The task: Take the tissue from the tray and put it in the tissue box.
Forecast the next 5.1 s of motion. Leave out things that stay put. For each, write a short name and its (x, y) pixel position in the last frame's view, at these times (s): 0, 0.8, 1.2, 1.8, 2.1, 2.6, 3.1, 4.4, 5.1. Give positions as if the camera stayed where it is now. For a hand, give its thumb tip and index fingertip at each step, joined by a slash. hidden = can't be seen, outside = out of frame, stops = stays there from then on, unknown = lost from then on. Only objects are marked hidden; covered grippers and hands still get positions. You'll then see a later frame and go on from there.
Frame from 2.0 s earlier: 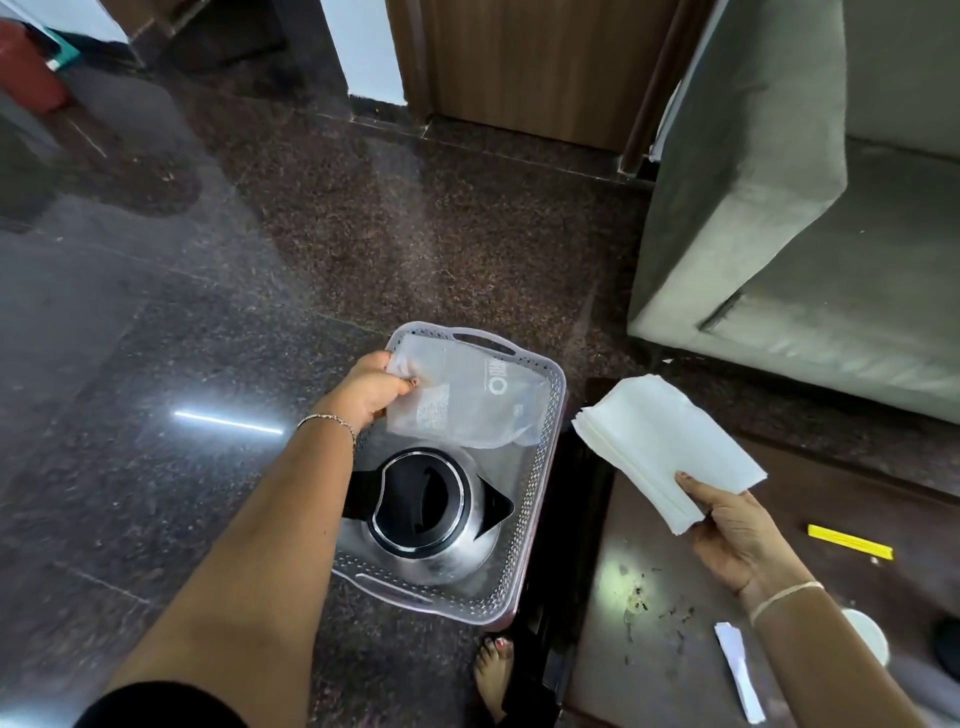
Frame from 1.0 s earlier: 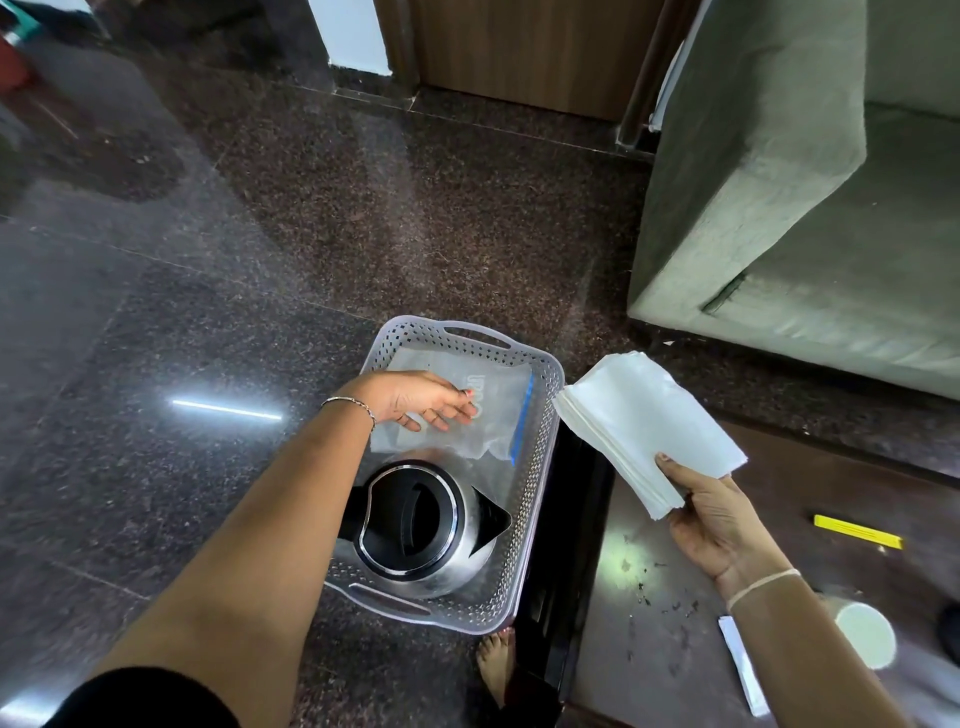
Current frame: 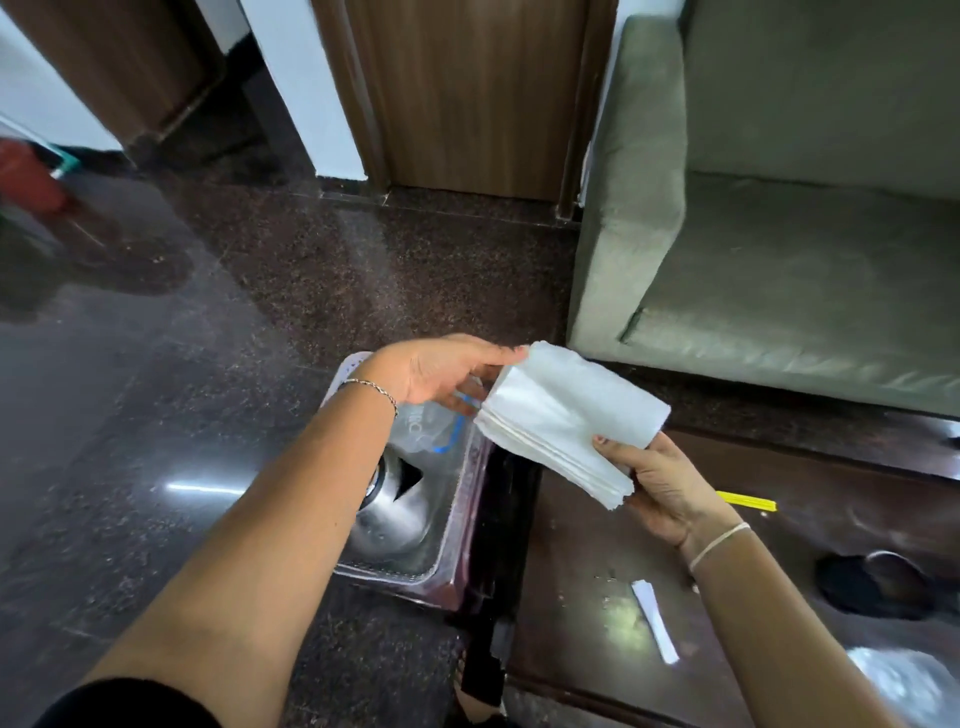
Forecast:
stack of white tissues: (571, 419) outside outside outside outside (923, 568) (918, 563) (913, 574) (914, 584)
left hand: (529, 355)/(524, 381) outside outside outside outside (927, 548)/(927, 535) (916, 549)/(929, 538) (902, 558)/(884, 544) (906, 567)/(889, 571)
right hand: (594, 444)/(587, 415) outside outside outside outside (935, 608)/(921, 561) (950, 593)/(931, 586) (933, 611)/(935, 582) (929, 616)/(936, 562)

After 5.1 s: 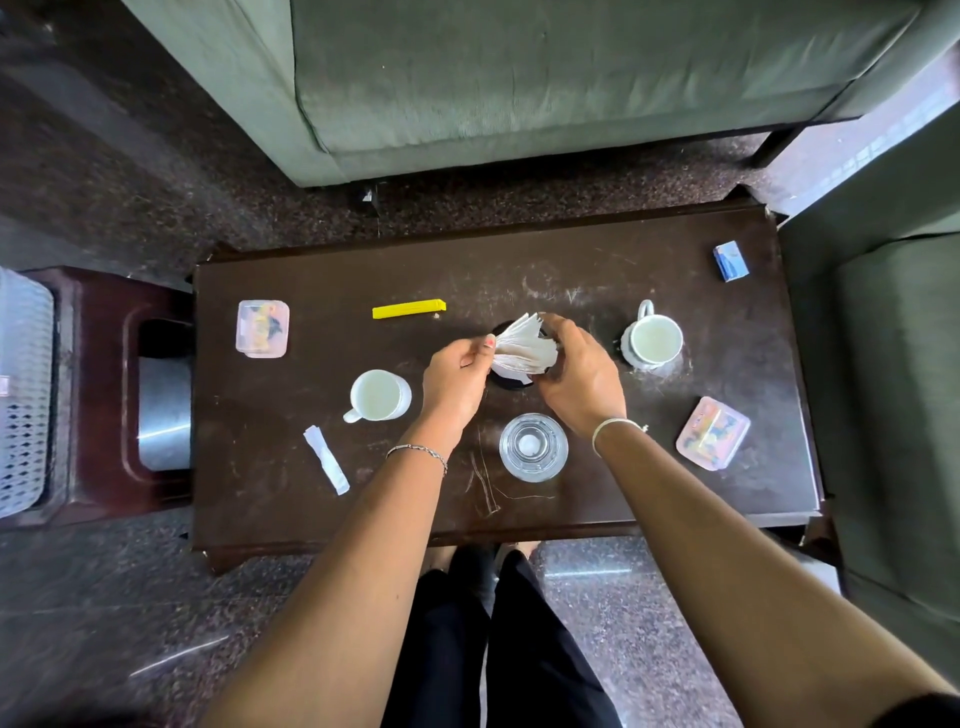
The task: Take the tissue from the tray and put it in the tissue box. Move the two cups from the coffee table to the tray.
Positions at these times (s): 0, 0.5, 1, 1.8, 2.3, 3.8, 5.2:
stack of white tissues: (522, 348) (522, 348) (520, 344) (649, 205) (724, 203) (712, 221) (712, 221)
black mesh tissue holder: (513, 372) (512, 373) (516, 375) (616, 257) (682, 257) (672, 259) (672, 259)
left hand: (493, 336)/(495, 343) (497, 342)/(491, 346) (478, 358)/(496, 349) (589, 240)/(615, 190) (659, 228)/(684, 205) (648, 251)/(648, 225) (528, 466)/(496, 408)
right hand: (538, 376)/(544, 317) (541, 381)/(547, 322) (553, 382)/(540, 353) (684, 276)/(671, 222) (756, 268)/(734, 227) (770, 280)/(762, 264) (515, 463)/(540, 409)

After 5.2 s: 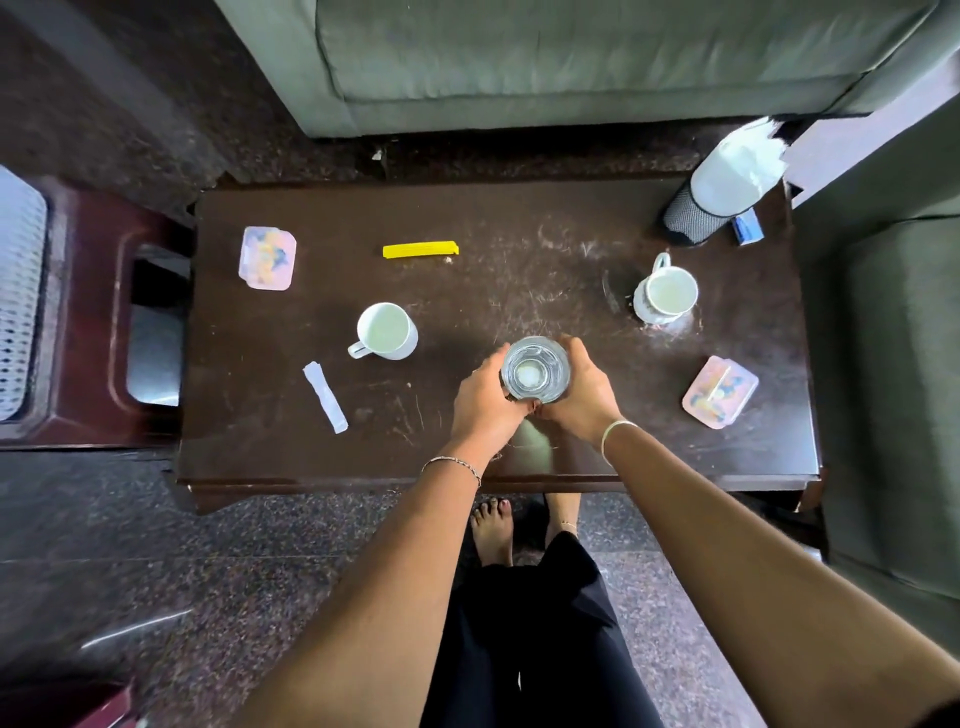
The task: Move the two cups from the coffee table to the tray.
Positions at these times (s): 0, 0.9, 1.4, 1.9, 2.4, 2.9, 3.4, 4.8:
clear drinking glass: (534, 371) (510, 323) stops
plain white cup: (386, 330) (386, 330) (390, 324) (392, 333) (435, 226) (573, 229) (558, 237) outside
white patterned cup: (667, 293) (667, 293) (667, 293) (667, 293) (667, 293) (666, 294) (667, 288) outside
left hand: (538, 405)/(507, 347) (502, 329)/(478, 300) (411, 323)/(369, 292) (411, 343)/(363, 310) (474, 233)/(421, 197) (615, 241)/(578, 195) (601, 252)/(553, 205) outside
right hand: (525, 401)/(552, 351) (510, 358)/(530, 310) (489, 303)/(502, 250) (451, 308)/(439, 277) (540, 251)/(540, 222) (630, 316)/(685, 278) (638, 300)/(672, 279) outside

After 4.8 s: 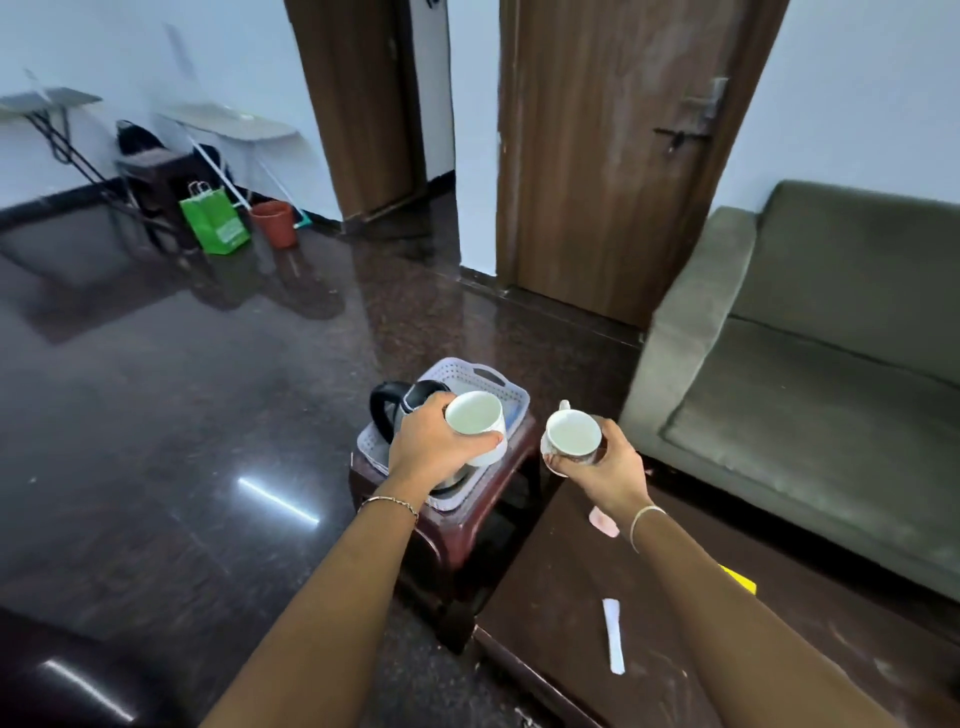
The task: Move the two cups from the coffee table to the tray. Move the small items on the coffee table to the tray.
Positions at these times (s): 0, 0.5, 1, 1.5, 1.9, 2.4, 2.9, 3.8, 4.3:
plain white cup: (475, 420) (431, 333) (432, 348) (440, 395) stops
white patterned cup: (571, 437) (507, 358) (486, 381) (478, 411) (477, 420) stops
left hand: (503, 434)/(469, 407) (449, 340)/(424, 325) (436, 362)/(432, 337) (436, 405)/(442, 384) (438, 412)/(443, 390) (453, 381)/(460, 358) (541, 399)/(547, 376) (589, 533)/(580, 514) (610, 524)/(588, 496)
right hand: (545, 455)/(574, 426) (484, 373)/(511, 353) (475, 396)/(491, 373) (473, 427)/(483, 403) (475, 436)/(482, 410) (489, 421)/(497, 385) (555, 458)/(578, 431) (639, 580)/(644, 568) (613, 529)/(615, 523)

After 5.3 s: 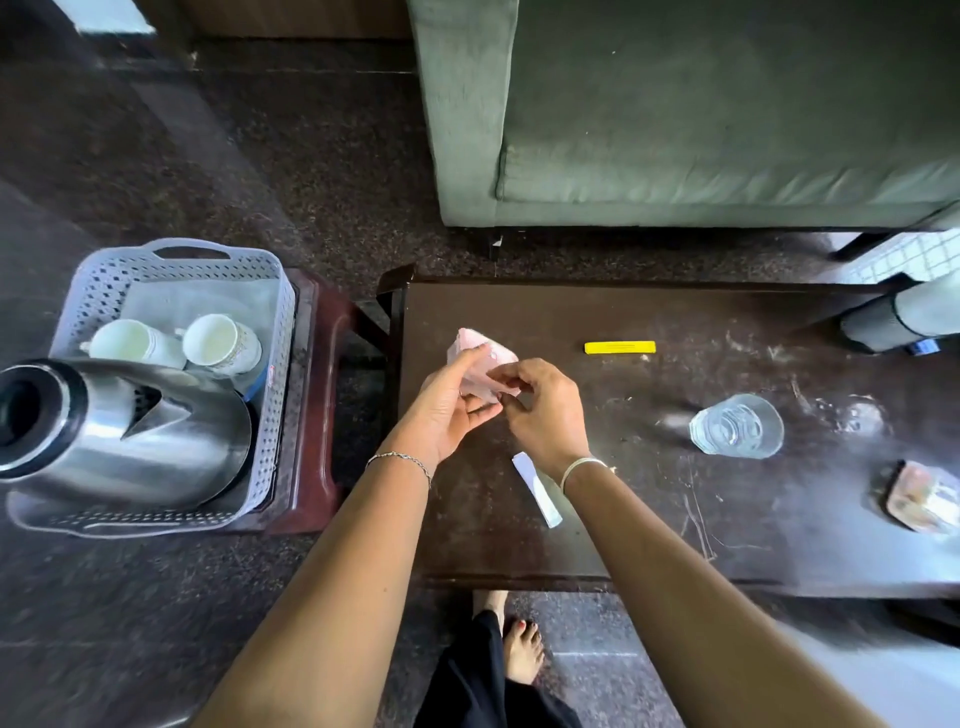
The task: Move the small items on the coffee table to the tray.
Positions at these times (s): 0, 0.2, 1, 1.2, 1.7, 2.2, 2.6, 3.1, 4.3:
small pink-lidded container: (483, 365) (479, 383) (434, 469) (433, 471) (392, 446) outside outside (0, 261) (95, 291)
white paper sachets: (537, 489) (537, 489) (532, 477) (523, 479) (528, 450) (366, 364) (189, 310) (211, 310) (247, 341)
left hand: (491, 350)/(497, 360) (469, 381)/(475, 382) (419, 475)/(430, 471) (419, 476)/(428, 472) (373, 433)/(386, 436) outside outside (25, 273)/(38, 279) (87, 306)/(97, 307)
right hand: (507, 399)/(496, 380) (536, 417)/(526, 396) (543, 498)/(552, 490) (542, 501)/(546, 490) (530, 462)/(522, 465) (385, 379)/(374, 372) (221, 324)/(230, 320) (212, 320)/(225, 325) (254, 355)/(264, 361)

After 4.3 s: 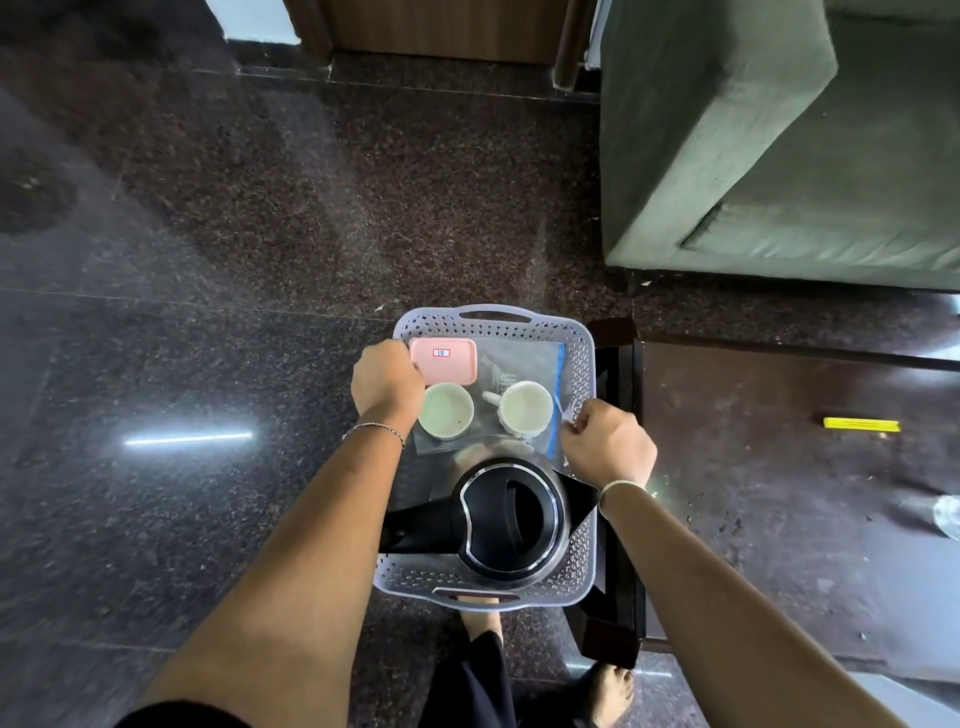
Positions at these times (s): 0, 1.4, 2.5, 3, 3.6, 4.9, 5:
small pink-lidded container: (442, 360) (636, 500) hidden hidden hidden hidden hidden
left hand: (405, 365)/(403, 364) (917, 460)/(944, 476) outside outside outside outside outside
right hand: (572, 427)/(584, 435) outside outside outside outside outside outside

